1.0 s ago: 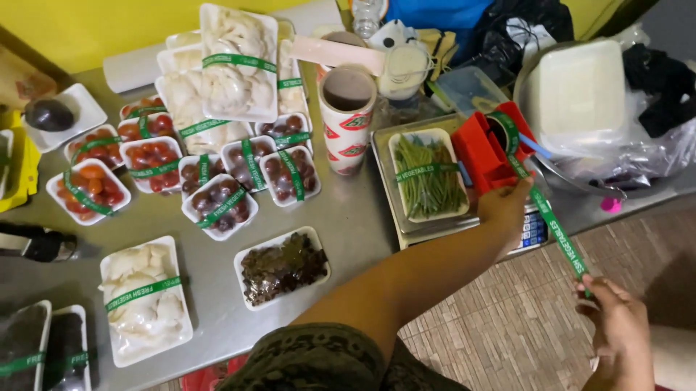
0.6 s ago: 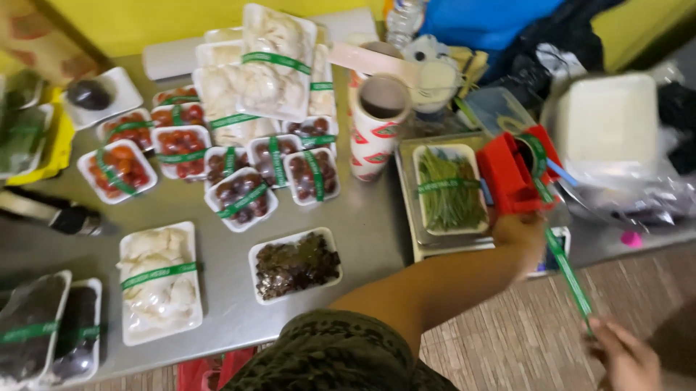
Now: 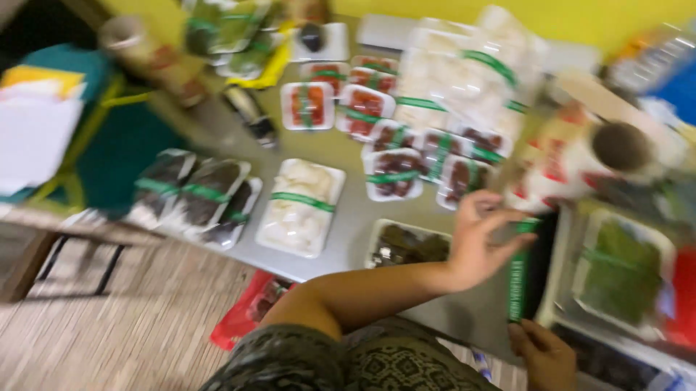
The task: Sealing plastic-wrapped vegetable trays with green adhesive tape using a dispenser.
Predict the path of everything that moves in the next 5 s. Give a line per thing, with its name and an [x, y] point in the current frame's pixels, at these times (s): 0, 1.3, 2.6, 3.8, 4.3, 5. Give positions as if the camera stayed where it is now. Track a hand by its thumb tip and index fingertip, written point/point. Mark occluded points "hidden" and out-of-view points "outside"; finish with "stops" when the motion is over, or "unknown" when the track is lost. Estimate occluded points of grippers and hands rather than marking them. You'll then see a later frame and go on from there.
wrapped tray of dark red lettuce: [411, 250] [411, 250] [412, 259] [390, 256] [377, 249] [382, 255]
strip of green printed tape: [518, 277] [417, 253] [409, 253] [385, 259] [377, 254] [382, 258]
left hand: [530, 240]/[523, 221] [425, 234]/[423, 210] [414, 230]/[407, 219] [366, 244]/[379, 240] [353, 223]/[363, 237] [361, 226]/[380, 241]
right hand: [511, 330]/[514, 323] [410, 291]/[409, 298] [401, 282]/[404, 289] [412, 285]/[417, 292] [406, 273]/[408, 271] [402, 273]/[405, 274]

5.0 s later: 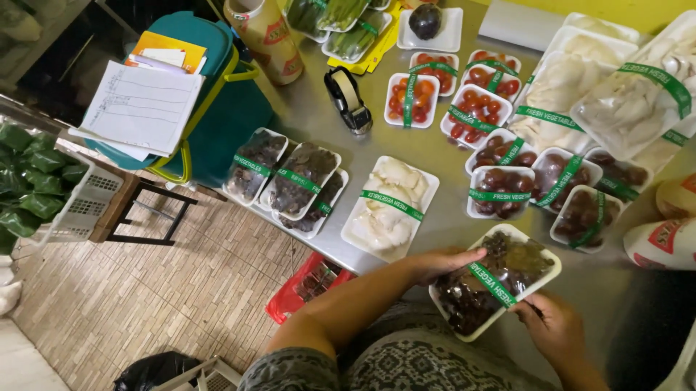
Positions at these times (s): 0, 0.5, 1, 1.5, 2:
wrapped tray of dark red lettuce: [494, 281] [498, 282] [511, 276] [515, 281] [515, 284]
strip of green printed tape: [493, 285] [495, 283] [507, 283] [511, 289] [511, 295]
left hand: [485, 251]/[489, 264] [485, 248]/[496, 275] [489, 245]/[491, 251] [497, 264]/[502, 271] [498, 271]/[498, 264]
right hand: [513, 305]/[513, 306] [522, 294]/[511, 290] [537, 294]/[530, 271] [523, 311]/[535, 282] [532, 286]/[528, 268]

